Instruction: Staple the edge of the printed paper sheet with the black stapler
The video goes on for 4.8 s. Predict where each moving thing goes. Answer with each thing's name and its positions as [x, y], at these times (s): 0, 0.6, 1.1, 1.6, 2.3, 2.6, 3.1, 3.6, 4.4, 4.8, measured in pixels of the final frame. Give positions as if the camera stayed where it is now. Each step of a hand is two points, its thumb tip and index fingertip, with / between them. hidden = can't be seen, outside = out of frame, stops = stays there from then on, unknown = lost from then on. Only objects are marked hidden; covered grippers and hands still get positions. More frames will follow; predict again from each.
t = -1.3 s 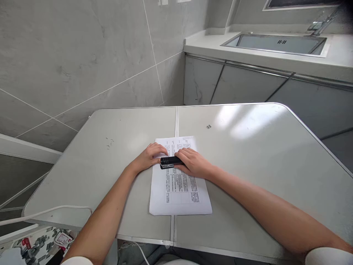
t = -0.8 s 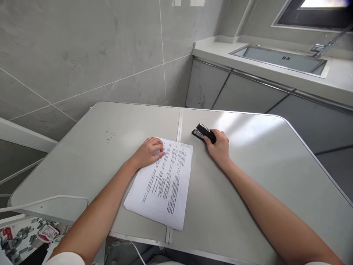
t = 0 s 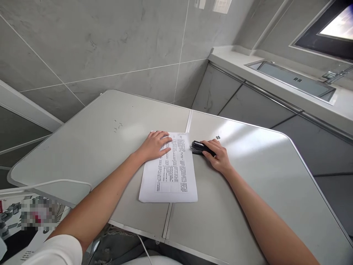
black stapler with orange button: [203, 148] [204, 144] [204, 144] [203, 143] [205, 142] [209, 143] [186, 165] [213, 176] stops
printed paper sheet: [169, 166] [167, 178] [167, 177] [167, 178] [167, 177] [167, 177] [176, 180] [201, 188] stops
left hand: [170, 148]/[172, 142] [172, 157]/[177, 151] [172, 157]/[176, 151] [172, 157]/[177, 151] [172, 157]/[176, 151] [173, 150]/[175, 145] [155, 126]/[148, 137] [148, 121]/[145, 133] [127, 113]/[138, 121] [137, 117]/[134, 132]
right hand: [204, 151]/[199, 143] [208, 146]/[200, 138] [208, 146]/[199, 138] [208, 147]/[197, 139] [209, 146]/[208, 135] [208, 148]/[212, 144] [190, 172]/[191, 165] [232, 163]/[232, 167] [237, 154]/[241, 159] [234, 162]/[226, 161]

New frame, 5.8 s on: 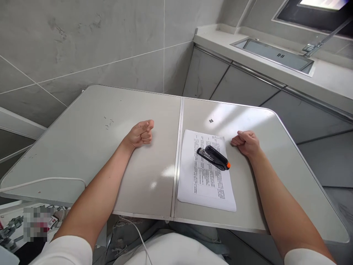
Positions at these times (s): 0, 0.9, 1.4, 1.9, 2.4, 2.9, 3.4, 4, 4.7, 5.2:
black stapler with orange button: [214, 158] [214, 158] [214, 158] [214, 158] [214, 158] [214, 158] [208, 156] [163, 155] [151, 147] [151, 147]
printed paper sheet: [205, 169] [205, 169] [205, 169] [205, 169] [205, 169] [205, 169] [203, 165] [160, 170] [141, 162] [141, 162]
left hand: [150, 122]/[144, 129] [156, 146]/[147, 141] [159, 146]/[146, 141] [154, 146]/[145, 142] [155, 144]/[145, 140] [155, 140]/[144, 138] [147, 142]/[137, 139] [125, 134]/[114, 136] stops
right hand: [238, 131]/[248, 141] [237, 141]/[250, 145] [238, 143]/[249, 144] [234, 138]/[246, 143] [230, 137]/[238, 143] [232, 135]/[236, 141] [208, 164]/[203, 147] [163, 161]/[157, 149] [204, 122]/[203, 118] [216, 125]/[210, 122]

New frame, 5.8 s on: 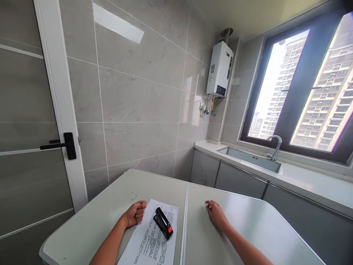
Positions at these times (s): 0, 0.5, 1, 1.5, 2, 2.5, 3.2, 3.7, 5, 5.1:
small strip of staples: [208, 205] [168, 197] [166, 197] stops
left hand: [146, 206]/[138, 208] [147, 206]/[139, 209] [146, 208]/[140, 210] [146, 207]/[140, 209] [146, 206]/[140, 208] [146, 206]/[140, 208] [145, 214]/[149, 211] [148, 217]/[153, 212] [147, 214]/[151, 213] [148, 214]/[151, 213]
right hand: [210, 208]/[204, 204] [169, 197]/[167, 196] [164, 200]/[162, 200] [210, 209]/[215, 220] [237, 225]/[240, 236] [239, 224]/[241, 236] [194, 243]/[196, 253] [178, 229]/[177, 223] [176, 220]/[175, 214] [176, 222]/[174, 215]

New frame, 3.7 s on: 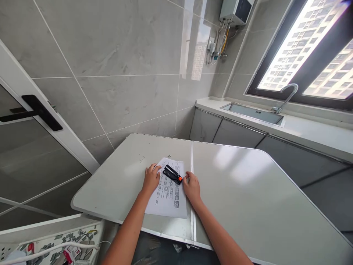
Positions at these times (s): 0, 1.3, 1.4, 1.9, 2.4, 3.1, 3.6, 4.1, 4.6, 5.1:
black stapler with orange button: [173, 174] [173, 174] [173, 174] [173, 174] [173, 174] [177, 182] [179, 186] [193, 187] [195, 185] [191, 180]
printed paper sheet: [167, 187] [169, 186] [168, 186] [168, 187] [171, 194] [170, 192] [174, 193] [190, 195] stops
left hand: [158, 172]/[162, 168] [157, 170]/[160, 170] [158, 171]/[160, 169] [159, 172]/[161, 169] [162, 175]/[164, 171] [162, 174]/[164, 173] [166, 179]/[166, 175] [177, 184]/[179, 178] [177, 185]/[179, 180] [176, 186]/[179, 181]
right hand: [186, 178]/[185, 174] [183, 172]/[182, 168] [183, 173]/[182, 169] [187, 174]/[182, 168] [189, 178]/[184, 179] [189, 183]/[181, 180] [191, 183]/[185, 179] [206, 183]/[199, 181] [194, 190]/[193, 177] [195, 184]/[191, 177]

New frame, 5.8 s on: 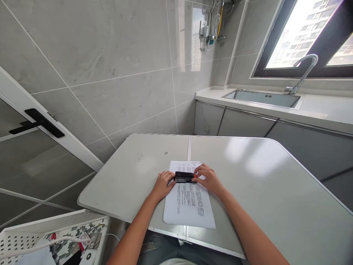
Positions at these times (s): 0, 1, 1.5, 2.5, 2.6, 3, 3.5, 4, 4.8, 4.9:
small strip of staples: hidden hidden hidden [167, 172] [167, 172] [158, 170] hidden hidden hidden hidden
left hand: [175, 181]/[177, 179] [174, 181]/[174, 174] [164, 170]/[171, 171] [166, 175]/[170, 168] [166, 175]/[170, 168] [159, 171]/[160, 163] [170, 182]/[174, 175] [173, 192]/[179, 181] [163, 173]/[167, 174] [165, 168]/[167, 171]
right hand: [193, 178]/[197, 181] [186, 180]/[185, 170] [186, 183]/[178, 183] [184, 185]/[179, 186] [188, 180]/[181, 181] [192, 181]/[191, 176] [178, 192]/[177, 188] [175, 193]/[171, 193] [199, 171]/[196, 170] [210, 160]/[207, 161]

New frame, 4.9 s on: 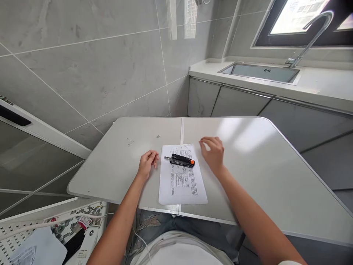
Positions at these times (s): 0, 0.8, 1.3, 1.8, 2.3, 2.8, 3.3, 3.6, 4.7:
black stapler with orange button: [182, 160] [181, 160] [184, 154] stops
small strip of staples: [158, 136] [163, 140] [167, 143] [173, 148] hidden hidden hidden hidden hidden
left hand: [156, 153]/[158, 155] [157, 141]/[161, 142] [169, 141]/[170, 144] [175, 150]/[175, 149] [176, 151]/[175, 152] [174, 152]/[174, 153] [173, 152]/[174, 153] [174, 152]/[175, 154] [175, 150]/[176, 151]
right hand: [202, 142]/[199, 143] [184, 160]/[181, 155] [186, 156]/[186, 151] stops

